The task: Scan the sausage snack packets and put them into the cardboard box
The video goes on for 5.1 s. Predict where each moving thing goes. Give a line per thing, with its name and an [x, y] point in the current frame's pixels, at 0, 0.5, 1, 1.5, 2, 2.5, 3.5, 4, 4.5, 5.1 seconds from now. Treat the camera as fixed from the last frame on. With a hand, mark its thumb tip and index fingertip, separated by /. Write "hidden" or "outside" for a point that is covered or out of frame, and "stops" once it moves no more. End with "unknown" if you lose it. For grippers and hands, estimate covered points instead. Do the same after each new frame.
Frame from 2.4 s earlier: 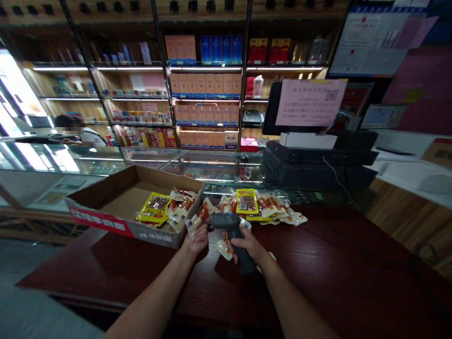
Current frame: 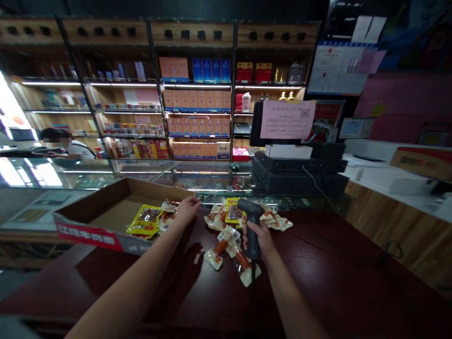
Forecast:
dark gray handheld barcode scanner: [252, 222] [227, 233] [229, 234] [226, 237] [225, 239] [235, 229] [265, 228] [227, 231] [226, 235] [225, 237]
yellow snack packet: [146, 219] [158, 210] [173, 198] [196, 229] [195, 229] [200, 227] [240, 240] stops
clear and white sausage packet: hidden hidden hidden hidden hidden [147, 217] [147, 217] [149, 205] [151, 195] [201, 219]
right hand: [247, 221]/[248, 225] [223, 232]/[222, 232] [224, 234]/[221, 232] [220, 238]/[218, 235] [218, 239]/[219, 239] [230, 228]/[229, 228] [258, 226]/[259, 230] [222, 230]/[221, 231] [222, 235]/[218, 233] [221, 238]/[217, 233]

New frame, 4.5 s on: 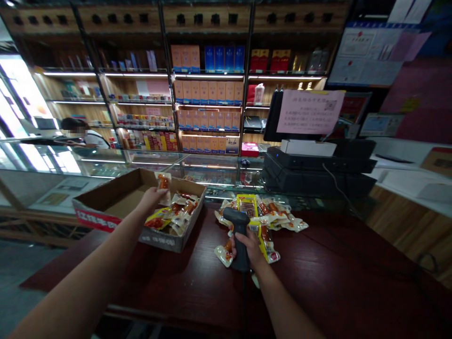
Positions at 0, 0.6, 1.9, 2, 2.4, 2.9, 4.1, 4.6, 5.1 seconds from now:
dark gray handheld barcode scanner: [240, 233] [239, 235] [234, 240] [237, 237] [283, 225] [290, 230] [237, 233] [237, 233] [234, 236]
clear and white sausage packet: [164, 186] [213, 214] [213, 215] [213, 214] [242, 205] [254, 211] hidden hidden hidden
yellow snack packet: [157, 220] [157, 220] [157, 220] [157, 220] [157, 220] [157, 220] [167, 218] [167, 189] [209, 217]
left hand: [171, 192]/[168, 193] [213, 224]/[209, 219] [211, 223]/[207, 219] [211, 223]/[207, 219] [244, 211]/[236, 207] [250, 217]/[247, 209] [178, 216]/[170, 215] [162, 190]/[164, 190] [208, 221]/[207, 216]
right hand: [235, 233]/[231, 230] [235, 235]/[229, 230] [228, 241]/[226, 237] [232, 237]/[229, 234] [277, 220]/[276, 227] [284, 225]/[282, 231] [230, 232]/[229, 230] [230, 232]/[229, 229] [228, 237]/[227, 234]

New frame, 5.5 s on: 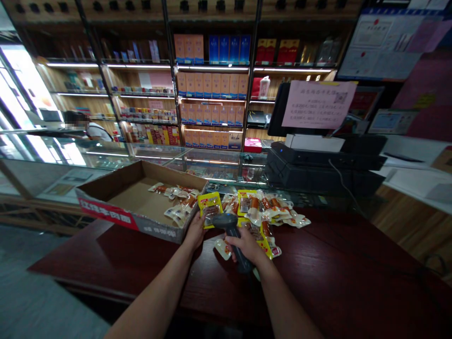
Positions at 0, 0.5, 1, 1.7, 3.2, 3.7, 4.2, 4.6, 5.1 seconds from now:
dark gray handheld barcode scanner: [233, 235] [235, 236] [247, 224] [313, 229] [234, 223] [234, 223] [235, 224] [238, 222] [247, 235]
yellow snack packet: [210, 209] [211, 210] [217, 212] [265, 200] [288, 246] stops
clear and white sausage packet: [162, 189] [162, 189] [162, 189] [162, 189] [162, 189] [156, 199] [151, 175] [181, 182] [207, 212]
left hand: [208, 213]/[208, 210] [208, 213]/[209, 209] [212, 214]/[213, 211] [260, 208]/[259, 196] [180, 184]/[176, 186] [173, 186]/[162, 189] [160, 182]/[156, 183] [195, 192]/[191, 187] [217, 214]/[212, 210]
right hand: [225, 238]/[227, 239] [225, 238]/[227, 238] [243, 221]/[242, 223] [306, 221]/[302, 226] [230, 221]/[228, 221] [230, 223]/[227, 221] [229, 224]/[227, 221] [234, 222]/[232, 222] [241, 235]/[241, 235]

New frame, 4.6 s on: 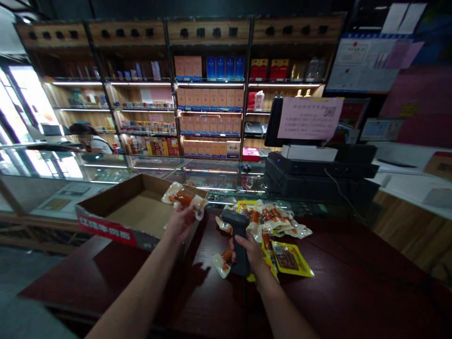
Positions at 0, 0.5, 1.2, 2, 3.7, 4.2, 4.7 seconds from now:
dark gray handheld barcode scanner: [239, 235] [248, 250] [252, 254] [296, 240] [246, 238] [246, 238] [244, 244]
clear and white sausage packet: [184, 200] [208, 227] [209, 227] [255, 228] [318, 259] stops
clear and white sausage packet: hidden hidden [188, 206] [188, 206] [183, 204] [177, 189] [218, 223]
left hand: [195, 205]/[191, 201] [217, 228]/[213, 224] [216, 227]/[214, 220] [257, 226]/[254, 222] [180, 201]/[177, 199] [167, 193]/[165, 189] [210, 227]/[208, 223]
right hand: [235, 236]/[233, 236] [243, 250]/[243, 249] [246, 255]/[246, 255] [290, 233]/[287, 238] [240, 235]/[240, 236] [241, 235]/[241, 236] [240, 244]/[235, 240]

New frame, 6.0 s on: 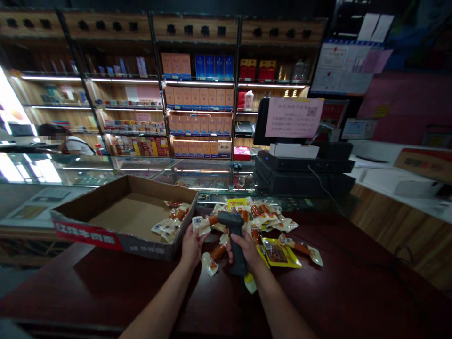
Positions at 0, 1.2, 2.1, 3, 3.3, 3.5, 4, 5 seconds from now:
dark gray handheld barcode scanner: [235, 235] [261, 233] [238, 227] [240, 227] [242, 227] [241, 227] [237, 230] [232, 234]
clear and white sausage packet: [209, 222] [306, 235] stops
clear and white sausage packet: [177, 205] [177, 205] hidden [192, 195] [207, 225] [202, 227] stops
left hand: [201, 225]/[200, 220] [218, 205]/[216, 198] unknown
right hand: [232, 233]/[230, 234] [256, 229]/[255, 232] [234, 225]/[233, 229] [236, 225]/[235, 229] [238, 224]/[237, 227] [237, 225]/[235, 225] [233, 228]/[231, 230] [228, 232]/[227, 235]

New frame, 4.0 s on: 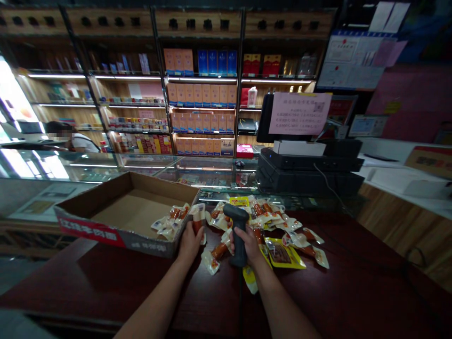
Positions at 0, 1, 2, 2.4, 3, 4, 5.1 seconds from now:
dark gray handheld barcode scanner: [239, 229] [234, 233] [313, 240] [254, 229] [230, 233] [230, 233] [224, 242]
clear and white sausage packet: [198, 222] [201, 224] [269, 233] [276, 236] stops
clear and white sausage packet: hidden hidden hidden hidden [178, 213] hidden [201, 212]
left hand: [202, 228]/[199, 228] [205, 229]/[201, 227] [264, 228]/[262, 221] [202, 204]/[200, 200] [176, 224]/[173, 222] unknown
right hand: [234, 227]/[233, 229] [229, 231]/[228, 234] [306, 234]/[303, 238] [249, 226]/[248, 231] [225, 229]/[225, 235] [225, 231]/[224, 232] [217, 244]/[219, 243]

